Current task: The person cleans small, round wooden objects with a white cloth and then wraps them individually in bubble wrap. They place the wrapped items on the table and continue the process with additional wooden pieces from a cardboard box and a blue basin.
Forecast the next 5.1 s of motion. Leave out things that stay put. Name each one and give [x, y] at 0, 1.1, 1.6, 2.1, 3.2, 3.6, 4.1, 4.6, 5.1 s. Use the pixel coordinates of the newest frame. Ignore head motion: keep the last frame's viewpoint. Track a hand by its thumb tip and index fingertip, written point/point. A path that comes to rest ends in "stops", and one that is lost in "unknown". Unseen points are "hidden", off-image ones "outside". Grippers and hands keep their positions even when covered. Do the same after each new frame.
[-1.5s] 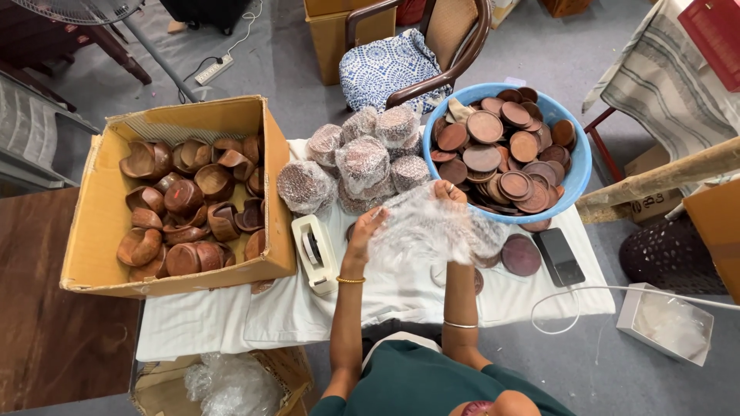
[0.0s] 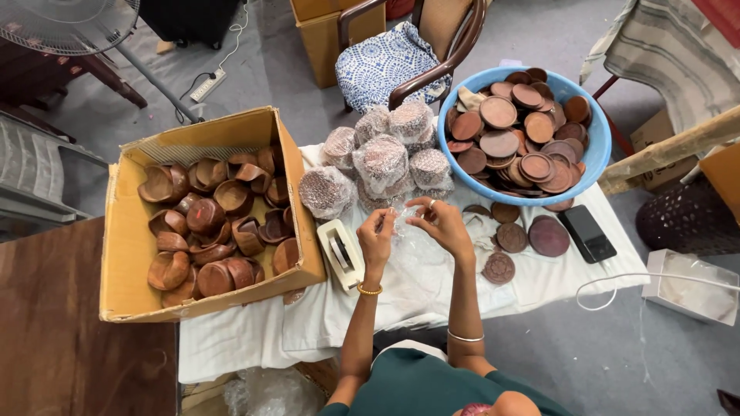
clear bubble wrap sheet: [410, 254] [492, 267] [451, 240] [489, 242] [491, 267] [492, 288] [523, 264] [518, 259] [514, 261]
left hand: [391, 211]/[395, 212] [440, 187]/[440, 188] [400, 195]/[399, 193] [458, 180]/[453, 183] [475, 201]/[467, 182] [490, 216]/[473, 182] [490, 221]/[482, 189] [465, 218]/[461, 191] [462, 217]/[458, 194]
right hand: [406, 222]/[410, 205] [485, 209]/[488, 205] [612, 172]/[612, 169] [504, 192]/[513, 176] [482, 204]/[519, 187] [494, 197]/[526, 192] [522, 175]/[545, 183] [567, 165]/[573, 158] [586, 170]/[590, 159]

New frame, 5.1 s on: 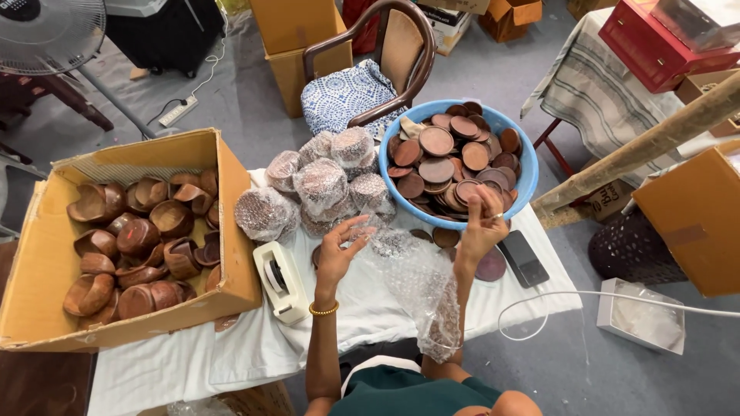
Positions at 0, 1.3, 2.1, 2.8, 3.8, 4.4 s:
clear bubble wrap sheet: [416, 283] [391, 291] [372, 273] [371, 277] [380, 271] [384, 264]
right hand: [478, 196]/[482, 187] [510, 208]/[490, 209] [483, 208]/[476, 209] [529, 211]/[529, 201] [555, 228]/[557, 201] [557, 213]/[534, 226]

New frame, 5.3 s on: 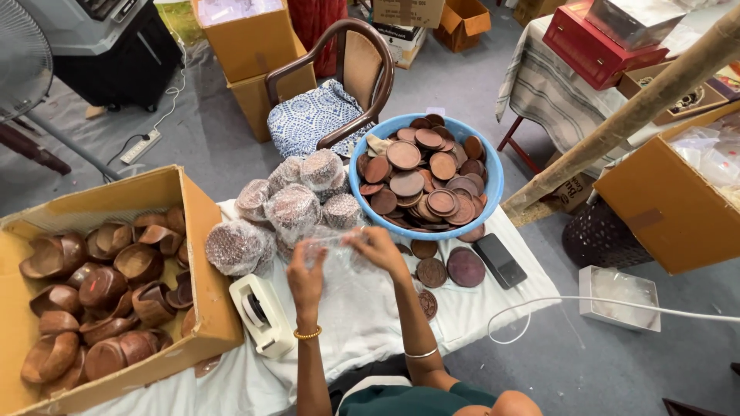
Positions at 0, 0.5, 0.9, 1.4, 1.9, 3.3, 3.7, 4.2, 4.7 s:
clear bubble wrap sheet: [347, 283] [365, 270] [346, 272] [325, 277] [332, 299] [338, 296] [345, 295] [348, 289] [350, 292]
stack of round wooden coasters: [313, 285] [313, 285] [313, 285] [313, 285] [313, 285] [313, 285] [339, 300] [348, 289] [353, 292]
left hand: [320, 248]/[312, 243] [322, 247]/[320, 249] [315, 236]/[295, 244] [291, 250]/[293, 247] [302, 261]/[303, 255] [311, 284]/[293, 270] [359, 314]/[337, 269] [356, 315]/[340, 263] [355, 321]/[340, 269]
right hand: [345, 241]/[346, 239] [404, 201]/[402, 214] [383, 218]/[386, 229] [331, 268]/[333, 257] [316, 307]/[310, 269] [340, 313]/[333, 269] [352, 312]/[337, 270] [350, 311]/[344, 263] [350, 314]/[354, 267]

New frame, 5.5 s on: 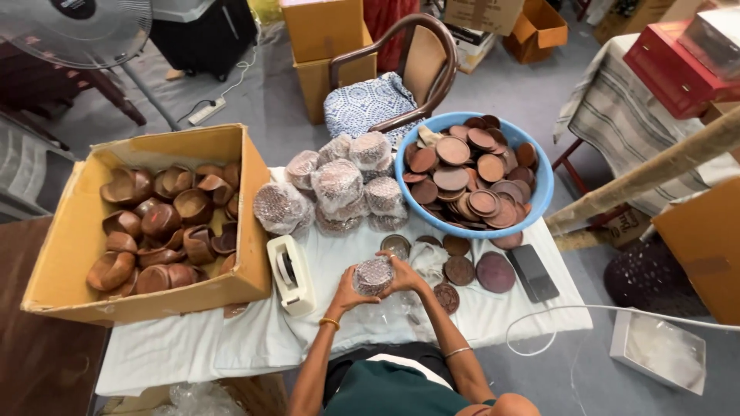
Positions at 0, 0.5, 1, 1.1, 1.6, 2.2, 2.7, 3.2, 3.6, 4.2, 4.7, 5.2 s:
clear bubble wrap sheet: [373, 280] [373, 279] [375, 284] [372, 282] [372, 268] [370, 264] [376, 265] [378, 264] [377, 265] [374, 267] [376, 262] [377, 259]
stack of round wooden coasters: [372, 276] [370, 278] [367, 283] [364, 280] [365, 268] [364, 264] [372, 262] [374, 262] [375, 263] [372, 270] [373, 263] [373, 258]
left hand: [379, 301]/[362, 265] [382, 296]/[361, 274] [375, 288]/[373, 290] [376, 284]/[373, 286] [369, 265]/[361, 278] [360, 279]/[353, 259] [366, 265]/[360, 262] [366, 264]/[361, 267] [376, 272]/[367, 269] [374, 273]/[348, 249] [368, 272]/[367, 261] [375, 275]/[368, 258]
right hand: [380, 298]/[376, 253] [376, 286]/[379, 256] [372, 280]/[389, 263] [372, 276]/[391, 263] [377, 258]/[386, 249] [382, 274]/[386, 248] [375, 277]/[383, 252] [369, 277]/[386, 254] [374, 275]/[390, 255] [380, 268]/[387, 259] stops

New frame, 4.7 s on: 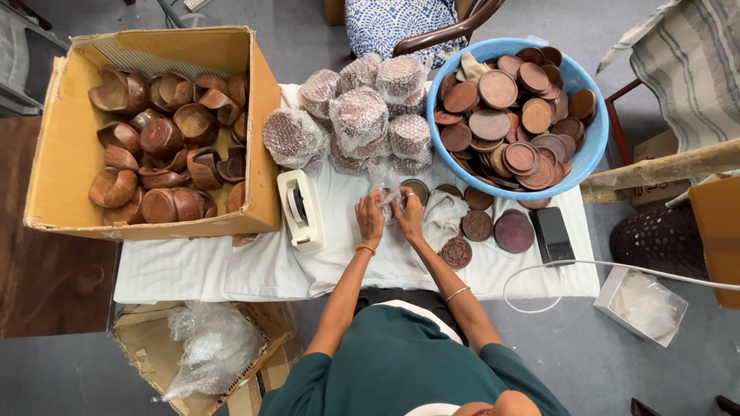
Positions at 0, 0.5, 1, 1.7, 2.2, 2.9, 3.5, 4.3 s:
left hand: [378, 203]/[378, 192] [385, 208]/[380, 190] [388, 207]/[386, 197] [380, 208]/[382, 200] [387, 221]/[395, 208] [375, 204]/[378, 201] [376, 210]/[377, 198] [379, 210]/[378, 194]
right hand: [391, 199]/[399, 189] [395, 200]/[400, 187] [387, 205]/[398, 189] [383, 220]/[387, 198] [383, 224]/[380, 203] [380, 228]/[378, 207] [290, 240]/[303, 212] [310, 219]/[317, 220]

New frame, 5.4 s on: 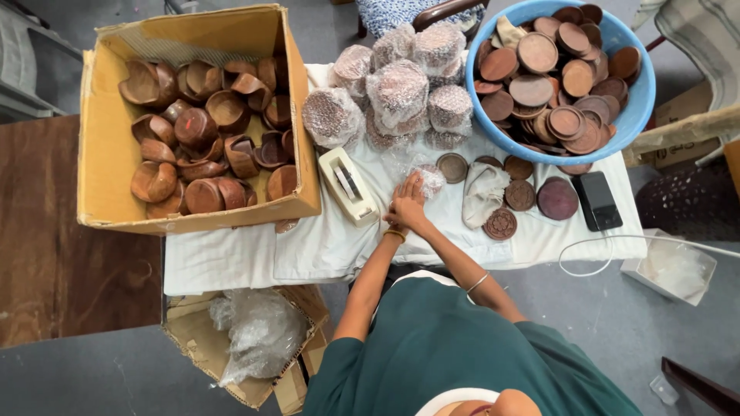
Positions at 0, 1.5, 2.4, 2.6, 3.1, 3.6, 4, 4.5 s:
clear bubble wrap sheet: [422, 176] [427, 182] [429, 186] [426, 189] [421, 200] [421, 200] [421, 195] [425, 191]
stack of round wooden coasters: [427, 180] [430, 186] [429, 187] [426, 192] [421, 202] [420, 205] [420, 200] [423, 198]
left hand: [423, 194]/[420, 175] [426, 199]/[429, 180] [422, 184]/[424, 178] [419, 183]/[419, 179] [414, 173]/[403, 172] [420, 182]/[417, 173] [420, 175]/[415, 167] [420, 176]/[419, 166]
right hand: [382, 218]/[391, 212] [431, 189]/[442, 203] [445, 168]/[452, 162] [428, 179]/[440, 172] [426, 175]/[439, 169] [424, 176]/[428, 169] [422, 175]/[427, 166] [427, 180]/[436, 150]

